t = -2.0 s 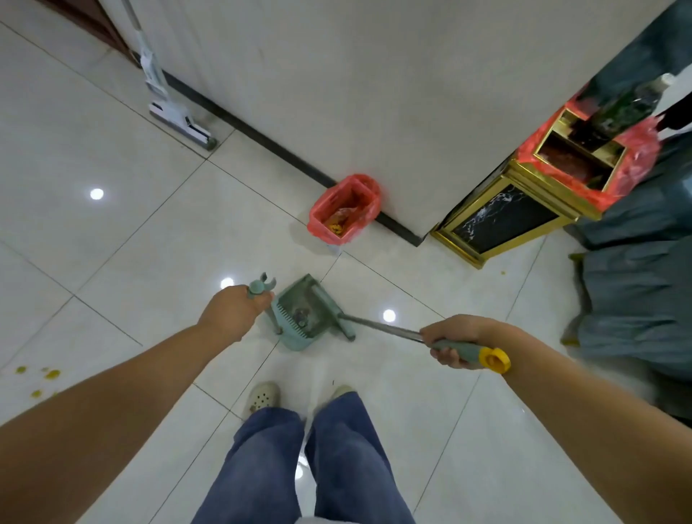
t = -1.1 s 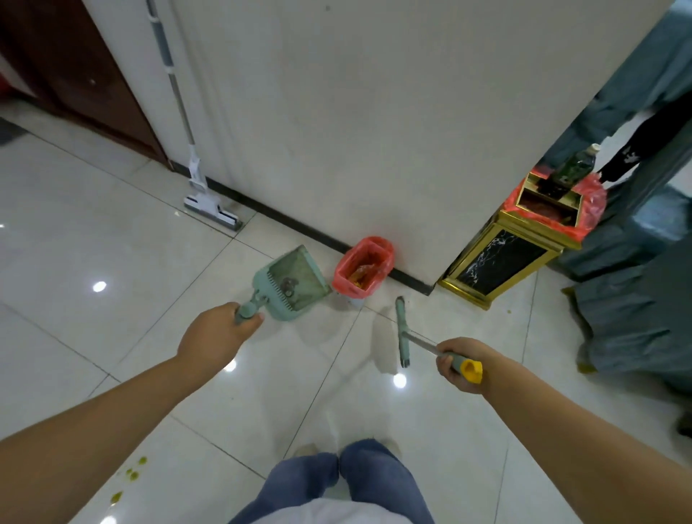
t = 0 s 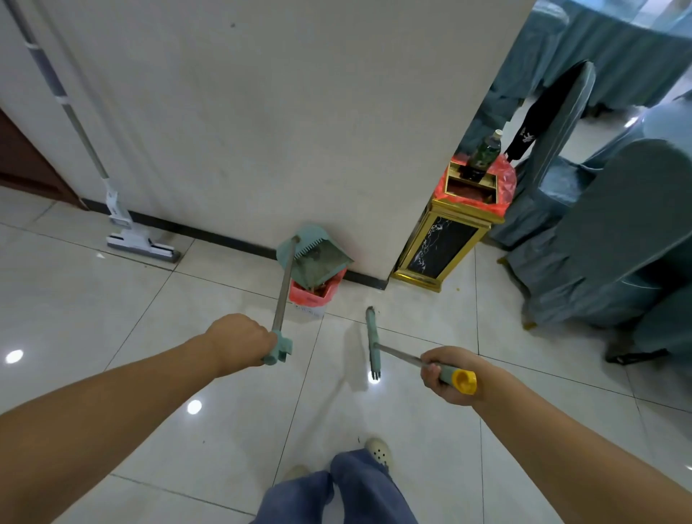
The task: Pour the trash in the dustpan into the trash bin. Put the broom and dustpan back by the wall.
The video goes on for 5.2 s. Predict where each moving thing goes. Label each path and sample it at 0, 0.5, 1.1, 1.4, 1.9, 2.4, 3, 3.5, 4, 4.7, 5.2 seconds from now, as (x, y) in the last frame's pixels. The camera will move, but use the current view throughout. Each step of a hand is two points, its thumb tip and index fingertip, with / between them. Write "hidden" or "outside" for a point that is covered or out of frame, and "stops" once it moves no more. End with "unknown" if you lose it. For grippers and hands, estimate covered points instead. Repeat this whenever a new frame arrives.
green long-handled dustpan: (315, 258) (260, 256) (227, 375) (255, 388) (244, 368) (239, 361) (250, 350) (189, 333) (195, 213) (198, 232) (253, 246)
green broom with yellow tip: (409, 358) (388, 343) (307, 328) (270, 312) (238, 317) (266, 318) (279, 315) (226, 260) (205, 147) (238, 188) (289, 199)
left hand: (262, 348)/(263, 331) (238, 315)/(222, 316) (202, 369)/(195, 391) (232, 376)/(242, 396) (258, 380)/(269, 373) (293, 357)/(266, 330) (289, 350)/(291, 341) (248, 295)/(242, 288) (209, 222)/(198, 198) (184, 247)/(183, 244) (211, 252)/(213, 253)
right hand: (422, 363)/(421, 365) (406, 346)/(405, 351) (316, 314)/(314, 321) (296, 296)/(282, 283) (235, 293)/(241, 292) (245, 292)/(244, 284) (252, 274)/(254, 269) (191, 208)/(202, 204) (200, 118)/(209, 121) (247, 165)/(247, 161) (293, 180)/(294, 177)

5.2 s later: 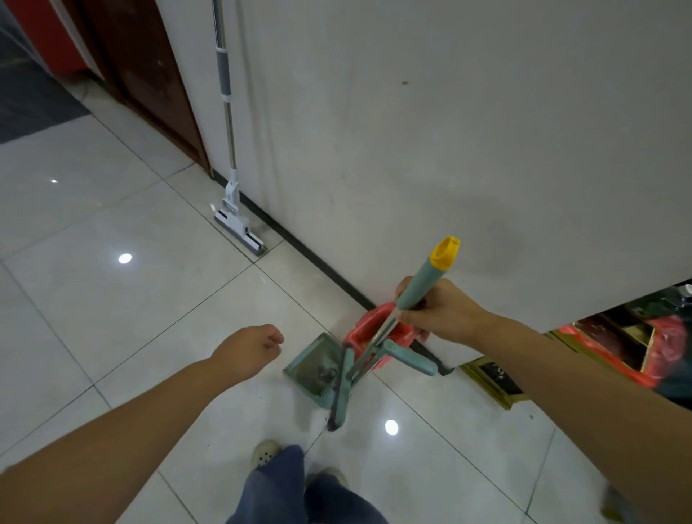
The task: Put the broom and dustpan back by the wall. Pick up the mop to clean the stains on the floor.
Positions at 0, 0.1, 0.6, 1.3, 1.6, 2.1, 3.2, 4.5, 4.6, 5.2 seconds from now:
green long-handled dustpan: (320, 371) (335, 382) (328, 384) stops
green broom with yellow tip: (384, 331) (392, 340) (395, 341) (222, 270) hidden hidden hidden hidden hidden hidden
white sponge mop with metal pole: (224, 73) (224, 73) (224, 73) (224, 73) (224, 73) (228, 81) (92, 91) outside outside outside
left hand: (276, 344)/(279, 339) (286, 348)/(289, 343) (272, 329)/(277, 321) (93, 178)/(107, 178) (86, 133)/(96, 137) (105, 67)/(107, 72) outside outside outside outside
right hand: (397, 314)/(400, 312) (406, 322)/(408, 320) (420, 309)/(399, 309) (202, 135)/(200, 137) (181, 102)/(180, 108) (193, 38)/(195, 42) (27, 39)/(31, 36) outside outside outside

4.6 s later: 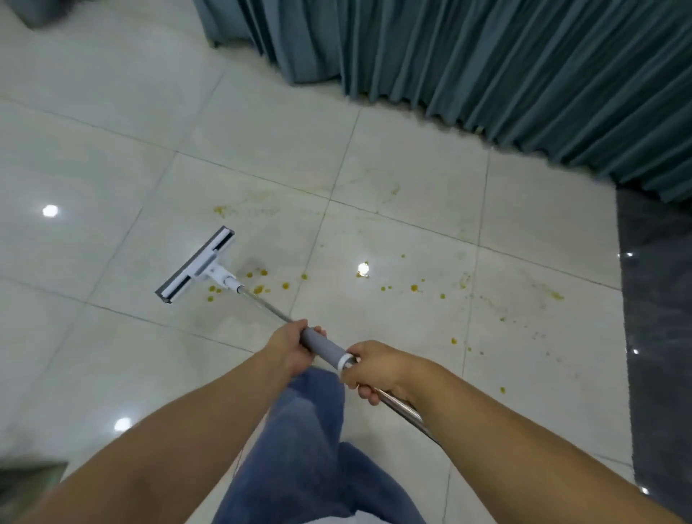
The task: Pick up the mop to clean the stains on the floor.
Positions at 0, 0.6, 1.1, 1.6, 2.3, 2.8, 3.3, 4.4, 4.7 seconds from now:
white sponge mop with metal pole: (323, 347) (240, 252) (264, 260) (410, 321) (357, 298) (244, 228) (276, 239) (409, 272) (348, 202)
left hand: (309, 322)/(315, 324) (226, 228)/(230, 233) (265, 243)/(263, 251) (421, 312)/(423, 316) (368, 295)/(379, 296) (250, 226)/(253, 224) (283, 240)/(288, 238) (429, 264)/(441, 275) (360, 193)/(369, 200)
right hand: (349, 380)/(342, 375) (231, 236)/(233, 240) (295, 248)/(298, 259) (480, 329)/(500, 344) (405, 313)/(417, 325) (260, 235)/(269, 243) (299, 254)/(306, 260) (459, 292)/(470, 308) (378, 207)/(381, 216)

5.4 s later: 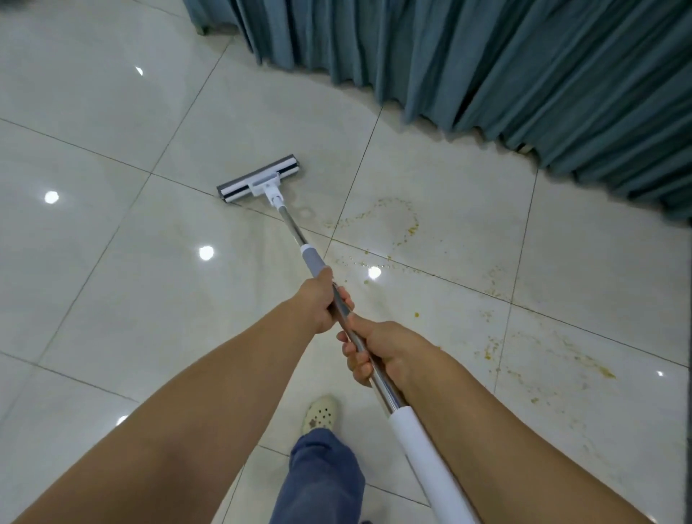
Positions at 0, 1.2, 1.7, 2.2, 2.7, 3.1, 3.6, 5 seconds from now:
white sponge mop with metal pole: (318, 268) outside (463, 288) (489, 284) outside outside (656, 425) outside
left hand: (333, 270)/(339, 286) outside (457, 295)/(461, 311) (484, 289)/(485, 305) outside outside (631, 413)/(637, 438) outside
right hand: (344, 317)/(344, 340) outside (468, 341)/(466, 363) (498, 335)/(500, 356) outside outside (656, 481)/(669, 516) outside

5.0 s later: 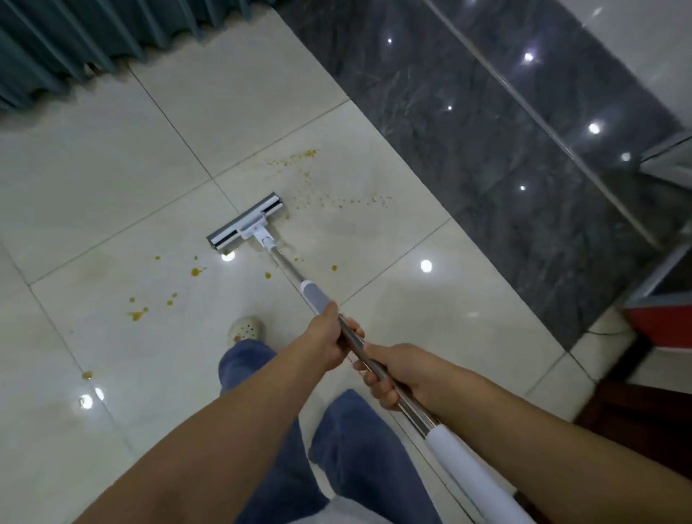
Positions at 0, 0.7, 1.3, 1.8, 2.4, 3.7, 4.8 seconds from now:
white sponge mop with metal pole: (319, 303) (245, 164) (254, 118) (406, 236) (495, 290) (448, 138) (609, 267)
left hand: (338, 301)/(345, 319) (270, 176)/(265, 184) (273, 133)/(268, 139) (414, 239)/(416, 251) (501, 294)/(506, 307) (449, 153)/(452, 160) (597, 267)/(607, 280)
right hand: (363, 345)/(359, 371) (265, 190)/(261, 208) (272, 150)/(272, 153) (443, 275)/(448, 288) (554, 337)/(561, 361) (487, 164)/(489, 175) (664, 308)/(678, 326)

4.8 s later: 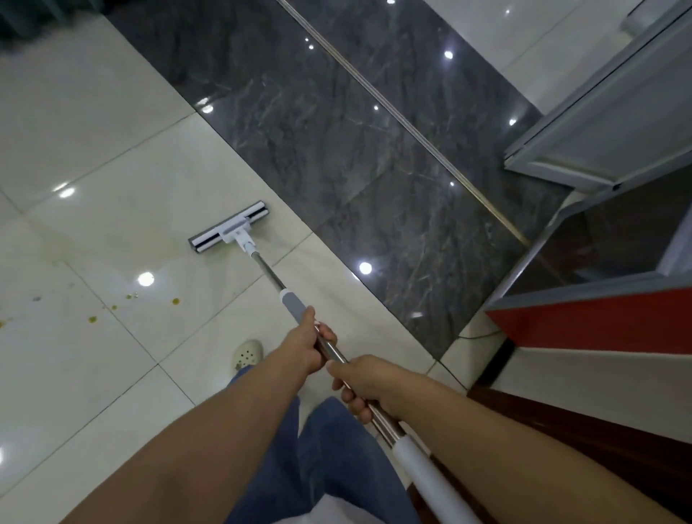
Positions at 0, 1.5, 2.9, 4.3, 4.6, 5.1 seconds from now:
white sponge mop with metal pole: (298, 311) (310, 353) (192, 189) (322, 435) (269, 418) outside
left hand: (319, 305)/(319, 322) (336, 346)/(335, 353) (224, 196)/(217, 203) (353, 413)/(351, 428) (303, 391)/(300, 407) (35, 299)/(30, 315)
right hand: (329, 363)/(336, 386) (369, 423)/(367, 433) (225, 222)/(234, 235) outside (345, 500)/(360, 497) (1, 370)/(32, 376)

